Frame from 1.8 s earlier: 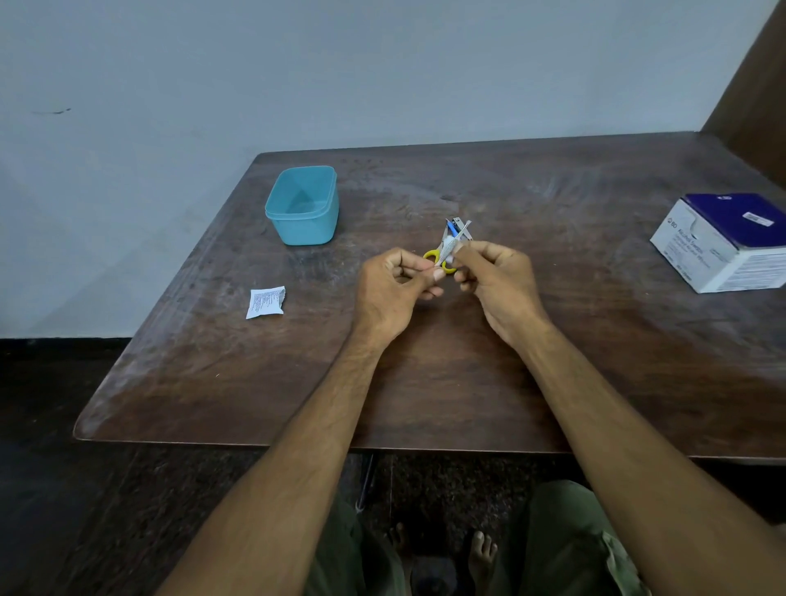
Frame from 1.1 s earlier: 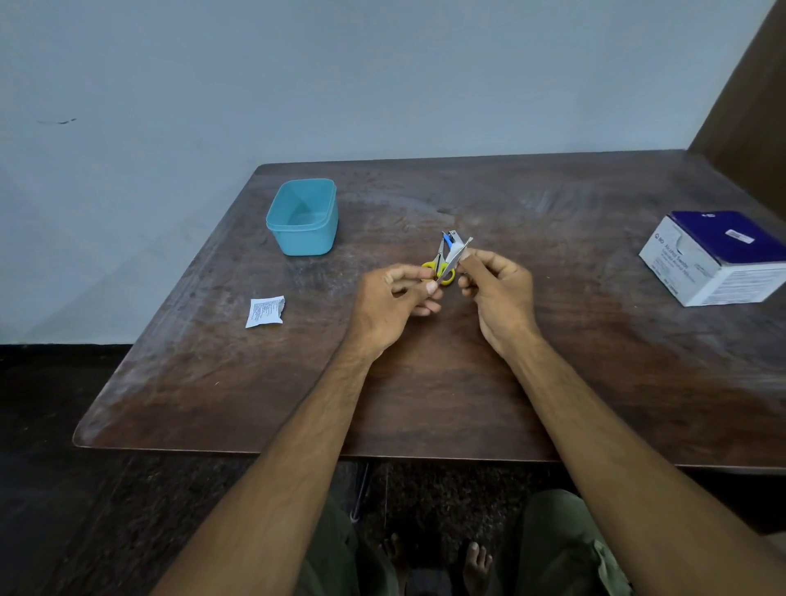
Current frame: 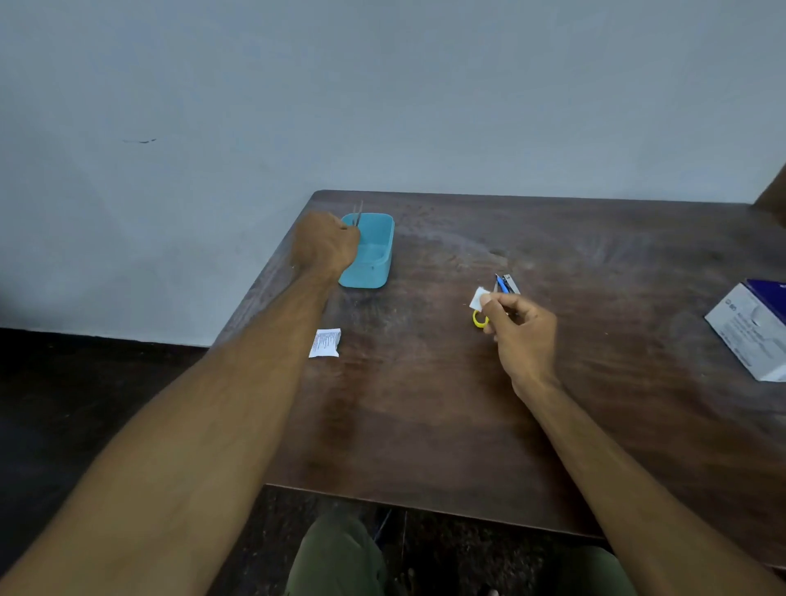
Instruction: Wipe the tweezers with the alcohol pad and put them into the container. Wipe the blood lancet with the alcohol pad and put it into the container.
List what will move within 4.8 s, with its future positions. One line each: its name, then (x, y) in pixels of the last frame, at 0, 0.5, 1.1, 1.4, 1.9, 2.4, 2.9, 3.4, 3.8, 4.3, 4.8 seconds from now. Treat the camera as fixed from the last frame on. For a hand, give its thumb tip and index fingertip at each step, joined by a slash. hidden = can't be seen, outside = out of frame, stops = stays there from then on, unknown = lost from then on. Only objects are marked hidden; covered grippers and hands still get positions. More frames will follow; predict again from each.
metal tweezers: (356, 217) hidden hidden hidden (367, 252) stops
white alcohol pad: (479, 299) (482, 293) (481, 296) (496, 294) (546, 304) (550, 303) (549, 302) (515, 318) (505, 317) (505, 311) (495, 310)
blue blood lancet: (502, 285) (502, 285) (502, 285) (502, 285) (502, 285) (502, 282) (502, 278) (497, 299) (501, 306) (499, 308) (492, 313)
left hand: (350, 229)/(346, 239) (364, 246)/(339, 230) (359, 244)/(339, 228) (405, 243)/(401, 260) (485, 298)/(487, 304) (518, 302)/(496, 294) (502, 291)/(494, 316) (484, 327)/(490, 337) (484, 341)/(489, 352) (490, 350)/(491, 353) (487, 347)/(480, 354)
right hand: (488, 295)/(481, 299) (490, 291)/(484, 289) (490, 293)/(484, 292) (502, 292)/(498, 297) (555, 304)/(552, 304) (556, 303)/(554, 302) (556, 303)/(552, 301) (517, 320)/(516, 319) (509, 319)/(503, 321) (508, 305)/(503, 314) (497, 306)/(494, 316)

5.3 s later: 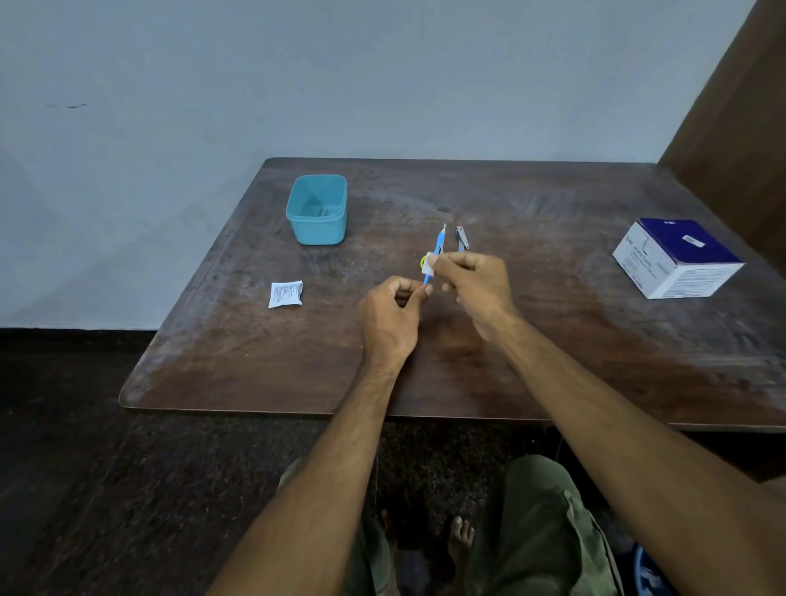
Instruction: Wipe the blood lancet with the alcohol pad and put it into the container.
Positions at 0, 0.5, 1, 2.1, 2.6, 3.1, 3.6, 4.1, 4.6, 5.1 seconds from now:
white alcohol pad: (429, 263) (435, 251) (442, 240) (430, 272) (429, 272) (431, 276) (442, 265) (434, 297) (439, 294) (444, 286)
left hand: (428, 286)/(426, 292) (421, 285)/(428, 291) (420, 286)/(432, 294) (425, 285)/(430, 296) (429, 288)/(427, 295) (432, 287)/(429, 298) (422, 248)/(427, 254) (439, 236)/(444, 239) (433, 239)/(449, 239) (433, 241)/(454, 240)
right hand: (431, 255)/(430, 264) (436, 246)/(432, 254) (444, 238)/(439, 243) (432, 267)/(428, 271) (430, 263)/(427, 273) (433, 267)/(429, 277) (440, 258)/(438, 264) (433, 288)/(433, 296) (438, 287)/(431, 289) (444, 280)/(439, 282)

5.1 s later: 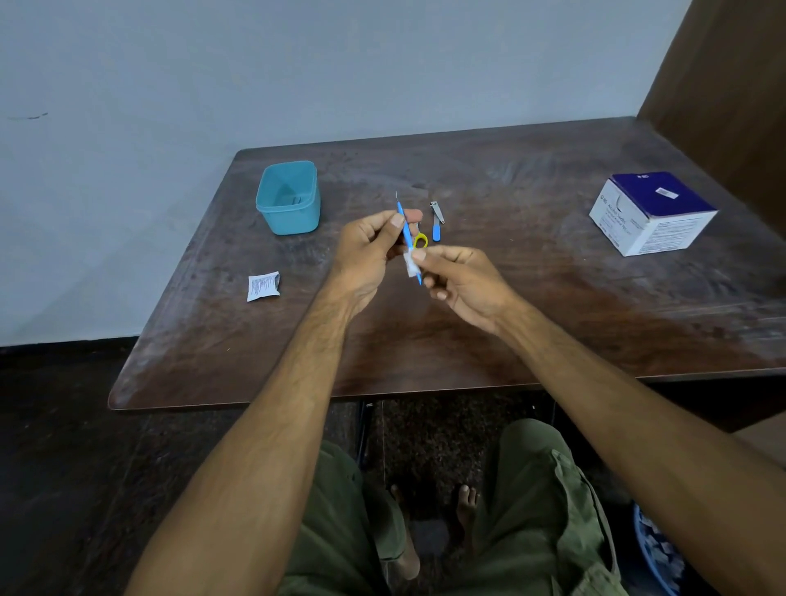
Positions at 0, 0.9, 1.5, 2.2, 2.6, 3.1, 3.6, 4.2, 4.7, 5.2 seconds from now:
white alcohol pad: (413, 263) (420, 222) (425, 224) (431, 217) (424, 222) (434, 222) (429, 219) (422, 228) (434, 215) (424, 226)
blue blood lancet: (408, 238) (408, 248) (413, 257) (418, 247) (420, 245) (429, 236) (426, 232) (426, 224) stops
left hand: (398, 219)/(419, 216) (411, 232)/(422, 235) (412, 241)/(423, 246) (410, 260)/(421, 263) (417, 263)/(419, 265) (415, 268)/(420, 271) (416, 266)/(416, 266) (418, 262)/(415, 263) (417, 259)/(423, 263) (419, 262)/(425, 268)
right hand: (413, 257)/(407, 260) (424, 211)/(417, 213) (427, 212)/(423, 221) (433, 208)/(430, 216) (429, 213)/(424, 220) (434, 213)/(432, 225) (427, 210)/(425, 225) (420, 224)/(417, 235) (433, 207)/(430, 221) (423, 219)/(423, 230)

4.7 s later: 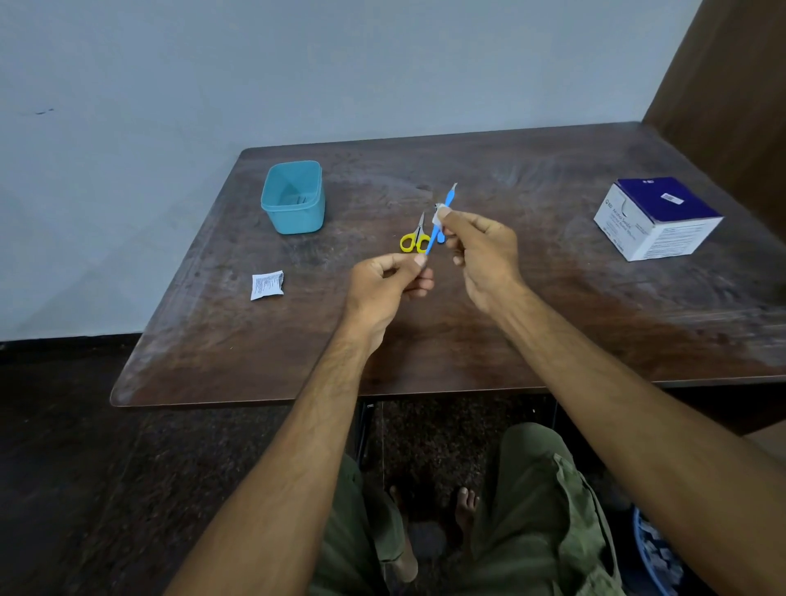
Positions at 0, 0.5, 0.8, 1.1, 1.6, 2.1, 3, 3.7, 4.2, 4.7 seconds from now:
white alcohol pad: (440, 216) (430, 228) (423, 246) (417, 267) (417, 286) (417, 278) (416, 220) (414, 226) (377, 224) (350, 197)
blue blood lancet: (437, 226) (434, 224) (426, 241) (413, 242) (410, 236) (412, 237) (415, 245) (412, 241) (322, 208) (290, 191)
left hand: (422, 260)/(428, 264) (424, 263)/(430, 269) (409, 221)/(413, 230) (409, 218)/(413, 218) (400, 210)/(413, 203) (407, 215)/(417, 215) (417, 253)/(427, 257) (403, 266)/(409, 263) (318, 224)/(323, 238) (285, 189)/(267, 186)
right hand: (439, 209)/(436, 222) (428, 221)/(429, 232) (421, 238)/(419, 245) (415, 264)/(414, 269) (415, 280)/(409, 288) (415, 271)/(411, 273) (419, 216)/(414, 219) (413, 216)/(410, 226) (376, 215)/(376, 233) (347, 188)/(349, 199)

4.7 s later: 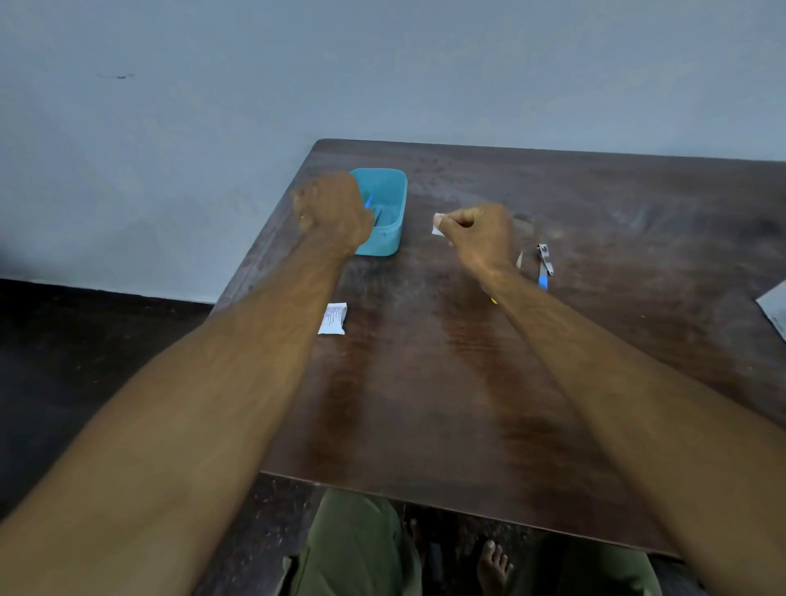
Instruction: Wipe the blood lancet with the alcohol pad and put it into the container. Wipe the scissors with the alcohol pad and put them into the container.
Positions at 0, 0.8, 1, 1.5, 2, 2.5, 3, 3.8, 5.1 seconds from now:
white alcohol pad: (438, 224) (490, 234) (533, 262) (587, 299) (575, 297) (563, 279) (563, 272) (544, 297) (548, 281)
yellow-handled scissors: (504, 285) (504, 285) (504, 285) (519, 283) (535, 303) (537, 316) (536, 316) (531, 315) (534, 297)
left hand: (363, 203)/(342, 196) (435, 211)/(426, 222) (495, 279)/(487, 282) (526, 289)/(496, 299) (523, 318)/(508, 308) (531, 332)/(514, 317) (530, 332)/(514, 319) (526, 331)/(508, 316) (515, 310)/(525, 319)
right hand: (437, 213)/(436, 225) (492, 225)/(488, 243) (535, 253)/(530, 273) (585, 287)/(585, 304) (581, 288)/(570, 298) (567, 268)/(559, 285) (566, 261)/(564, 280) (542, 293)/(541, 301) (546, 268)/(545, 287)

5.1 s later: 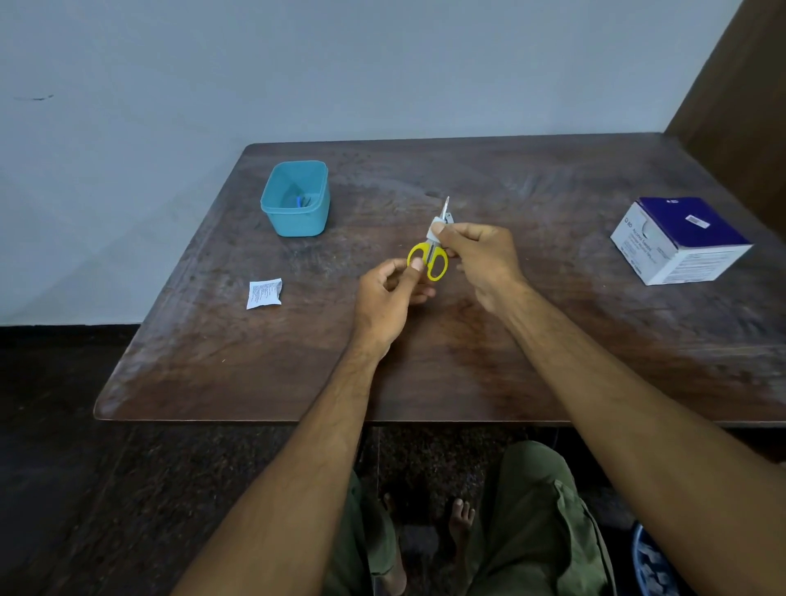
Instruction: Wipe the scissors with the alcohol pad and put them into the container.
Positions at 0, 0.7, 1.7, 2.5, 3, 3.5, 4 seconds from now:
white alcohol pad: (436, 231) (422, 226) (432, 243) (435, 242) (441, 244) (436, 255) (438, 263)
yellow-handled scissors: (431, 248) (416, 244) (433, 259) (434, 266) (434, 269) (435, 273) (438, 277)
left hand: (416, 260)/(427, 267) (400, 256)/(422, 267) (429, 274)/(427, 275) (432, 277)/(426, 278) (432, 277)/(426, 276) (434, 280)/(427, 276) (435, 284)/(431, 279)
right hand: (434, 222)/(433, 236) (422, 224)/(417, 232) (429, 241)/(430, 250) (429, 241)/(433, 250) (444, 245)/(441, 242) (444, 253)/(440, 248) (457, 266)/(447, 263)

